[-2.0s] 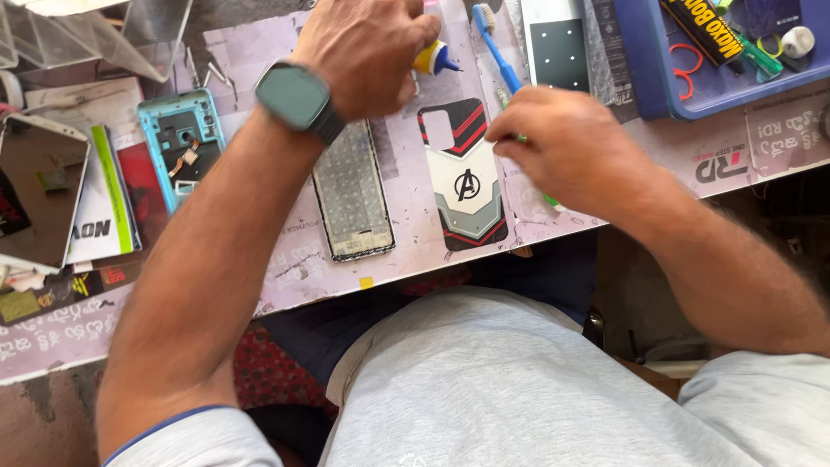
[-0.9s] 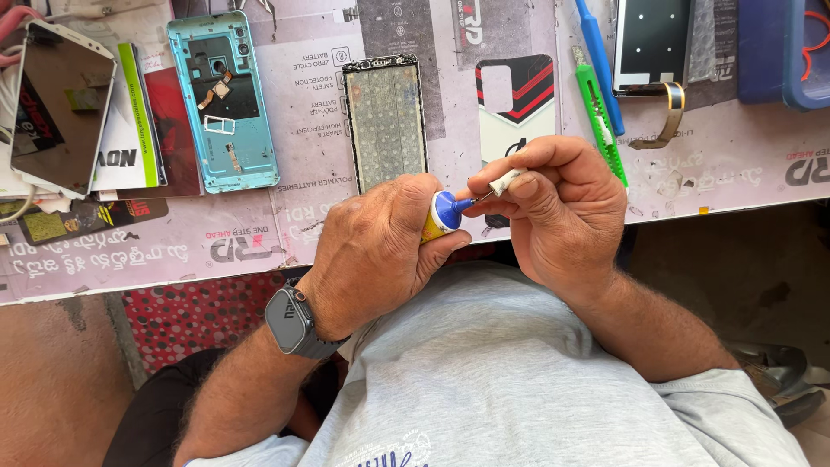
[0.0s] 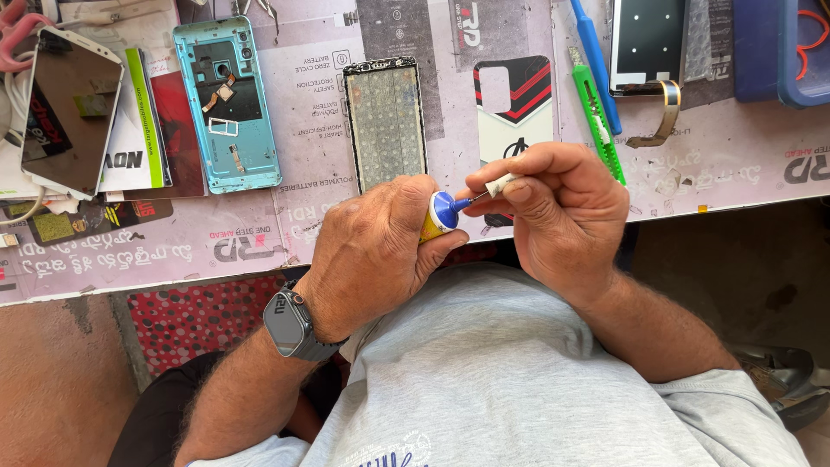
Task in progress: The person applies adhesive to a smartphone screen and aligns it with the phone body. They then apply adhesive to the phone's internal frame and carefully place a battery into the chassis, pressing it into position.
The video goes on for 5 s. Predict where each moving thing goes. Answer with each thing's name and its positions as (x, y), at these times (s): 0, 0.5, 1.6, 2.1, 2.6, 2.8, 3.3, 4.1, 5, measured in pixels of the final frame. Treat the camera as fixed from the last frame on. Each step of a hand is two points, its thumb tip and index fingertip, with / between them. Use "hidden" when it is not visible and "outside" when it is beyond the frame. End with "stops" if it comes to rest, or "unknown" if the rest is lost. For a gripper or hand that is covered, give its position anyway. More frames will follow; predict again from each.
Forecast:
yellow T7000 glue tube: (434, 219) (447, 213) (705, 176) (712, 171) stops
small white glue cap: (501, 185) (479, 197) (791, 171) (817, 155) stops
white replacement phone screen with flex cable: (648, 26) (648, 26) (648, 26) outside outside outside (512, 66) (503, 84) (487, 138)
left hand: (467, 239)/(434, 196) (476, 233)/(441, 188) (671, 194)/(699, 148) (602, 44)/(592, 31) (596, 35)/(587, 23) outside (462, 49)/(471, 20) (461, 187)/(421, 121) (483, 152)/(434, 91)
right hand: (522, 185)/(516, 162) (490, 202)/(493, 183) (822, 159)/(812, 203) (644, 5)/outside outside outside (583, 98)/(484, 90) (566, 108)/(478, 101) (564, 153)/(478, 143)

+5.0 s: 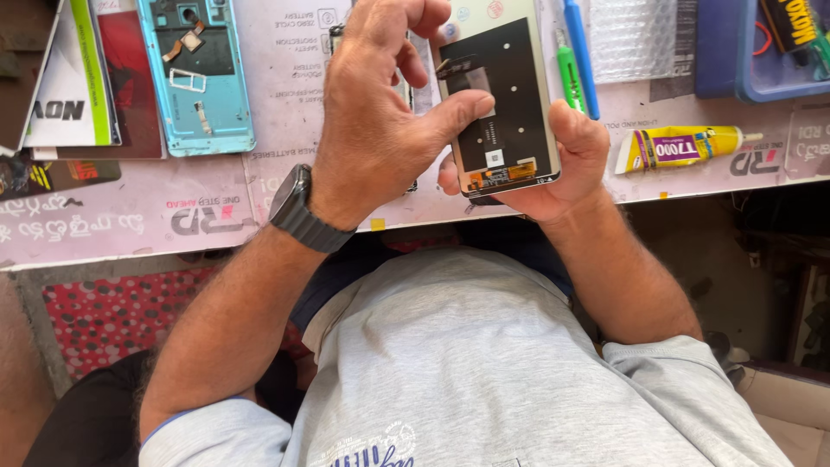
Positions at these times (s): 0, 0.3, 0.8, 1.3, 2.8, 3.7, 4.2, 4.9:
white replacement phone screen with flex cable: (495, 84) (481, 97) (489, 89) (508, 80) (510, 106) (544, 84) (509, 58) (490, 114)
black-edged metal phone midframe: (405, 104) (405, 104) (405, 104) (405, 104) (405, 104) (405, 104) (405, 104) (387, 150)
left hand: (491, 98)/(449, 22) (469, 106)/(420, 83) (457, 117)/(404, 76) (460, 202)/(454, 141) (505, 150)/(440, 40) (345, 148)/(301, 89) (344, 146)/(278, 75) (384, 111)/(370, 128)
right hand: (571, 105)/(482, 93) (571, 110)/(485, 105) (580, 97)/(512, 97) (587, 117)/(495, 117) (590, 168)/(493, 110) (630, 134)/(510, 129) (570, 102)/(484, 91) (549, 106)/(482, 110)

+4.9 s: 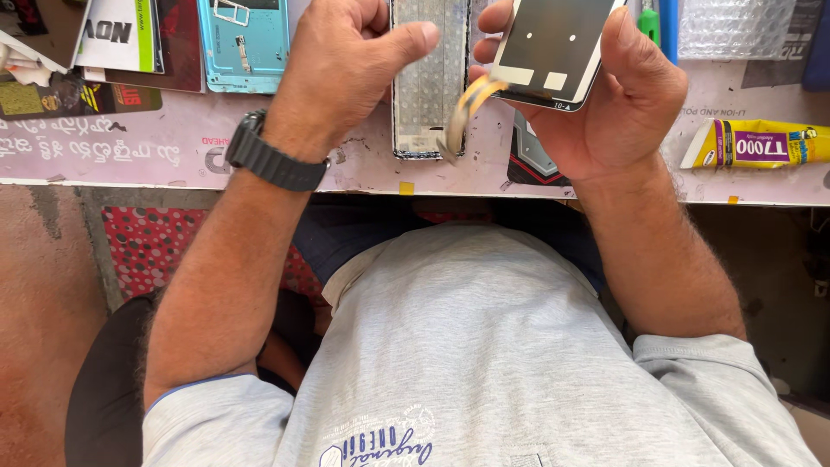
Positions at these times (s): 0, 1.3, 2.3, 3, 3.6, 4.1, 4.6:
white replacement phone screen with flex cable: (560, 19) outside outside outside outside outside outside
black-edged metal phone midframe: (431, 65) outside outside outside outside outside outside
left hand: (432, 30)/(413, 52) (390, 21)/outside outside outside outside outside outside
right hand: (629, 29)/(546, 32) (805, 21)/outside (788, 24)/outside (699, 1)/outside (683, 32)/outside (677, 52)/outside (651, 84)/outside

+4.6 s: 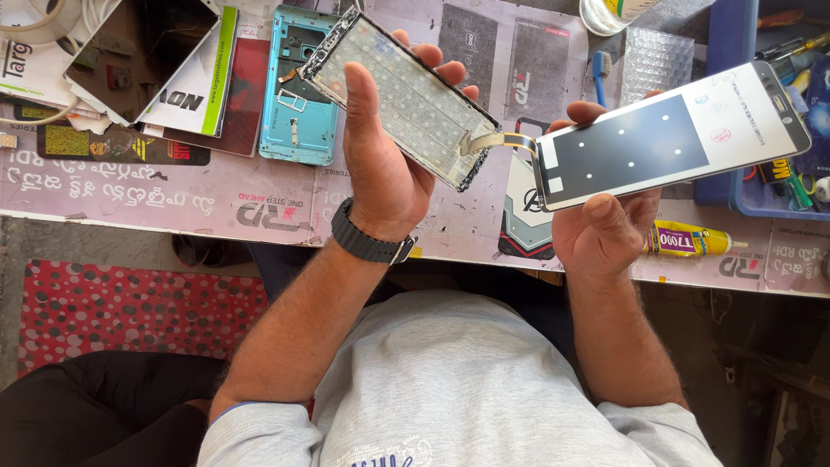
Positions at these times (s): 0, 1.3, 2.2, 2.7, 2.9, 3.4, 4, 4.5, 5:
white replacement phone screen with flex cable: (667, 137) (646, 190) (607, 168) (599, 169) (605, 172) (603, 186) (603, 196) (590, 206) (485, 124)
black-edged metal phone midframe: (402, 100) (408, 104) (452, 117) (459, 123) (464, 128) (470, 140) (478, 153) (479, 164) (428, 122)
left hand: (346, 81)/(404, 39) (382, 103)/(416, 49) (452, 169)/(459, 72) (468, 196)/(479, 76) (474, 214)/(484, 82) (482, 258)/(484, 104) (498, 288)/(484, 124) (507, 299)/(483, 128) (479, 205)/(500, 99)
right hand: (596, 198)/(646, 104) (534, 216)/(662, 137) (509, 223)/(612, 119) (505, 226)/(603, 123) (508, 227)/(610, 127) (504, 234)/(607, 136) (504, 243)/(611, 141) (506, 249)/(589, 144) (465, 209)/(577, 104)

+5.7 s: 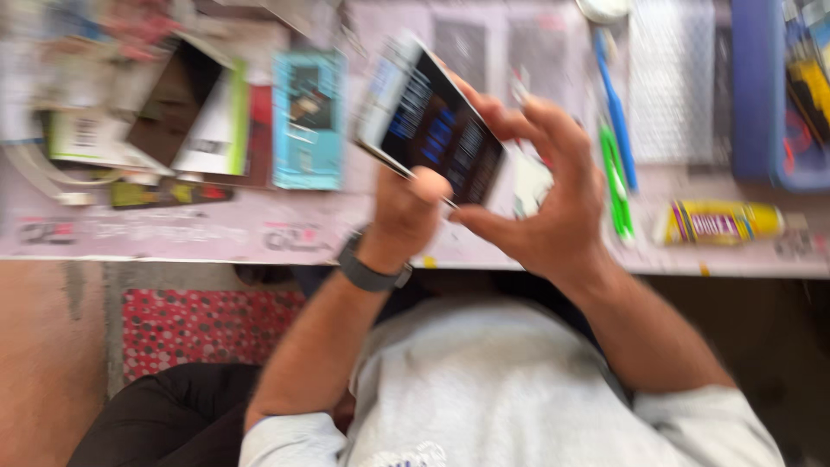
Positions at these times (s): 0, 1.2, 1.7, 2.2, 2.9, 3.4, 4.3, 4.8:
white replacement phone screen with flex cable: (434, 123) (443, 139) (447, 147) (419, 164) (429, 169) (439, 168) (432, 168) (430, 164)
left hand: (431, 193)/(456, 96) (461, 194)/(462, 79) (471, 176)/(467, 84) (424, 173)/(450, 96) (406, 144)/(441, 118) (419, 143)/(461, 134) (426, 173)/(457, 128) (426, 174)/(450, 130)
right hand: (445, 215)/(533, 102) (457, 214)/(526, 121) (455, 209)/(527, 127) (489, 211)/(544, 131) (477, 260)/(497, 193) (482, 251)/(506, 180) (499, 233)/(492, 191) (476, 247)/(474, 212)

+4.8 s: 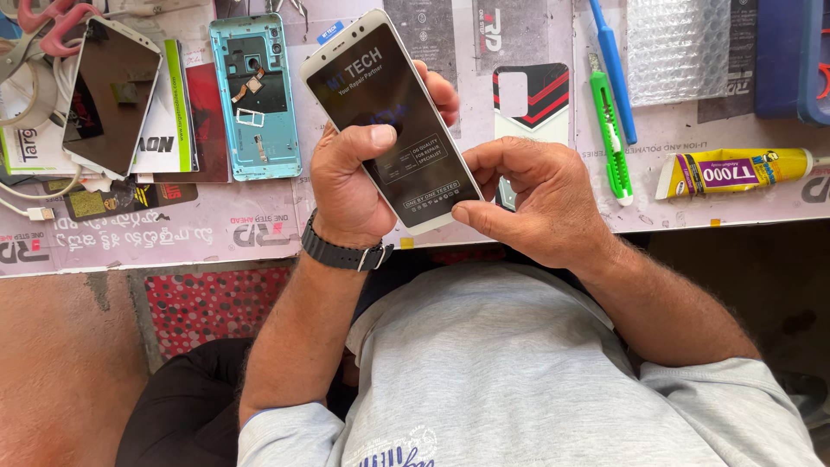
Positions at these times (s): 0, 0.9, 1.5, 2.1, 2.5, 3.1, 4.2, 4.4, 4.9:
white replacement phone screen with flex cable: (393, 123) (465, 167) (413, 154) (425, 136) (427, 139) (415, 121) (411, 152) (409, 154) (404, 158)
black-edged metal phone midframe: hidden (465, 140) (405, 95) hidden hidden hidden (428, 175) (426, 175) (423, 183)
left hand: (384, 137)/(412, 78) (460, 191)/(476, 171) (431, 172)/(436, 135) (427, 147)/(444, 108) (425, 138)/(440, 88) (398, 95)/(403, 83) (389, 190)/(352, 153) (420, 179)/(401, 161) (424, 188)/(402, 179)
right hand: (460, 213)/(454, 173) (509, 153)/(493, 129) (760, 193)/(661, 183) (567, 117)/(558, 136) (474, 124)/(454, 76) (466, 188)/(462, 176) (440, 163)/(438, 165) (437, 171)/(433, 163) (433, 179)/(433, 177)

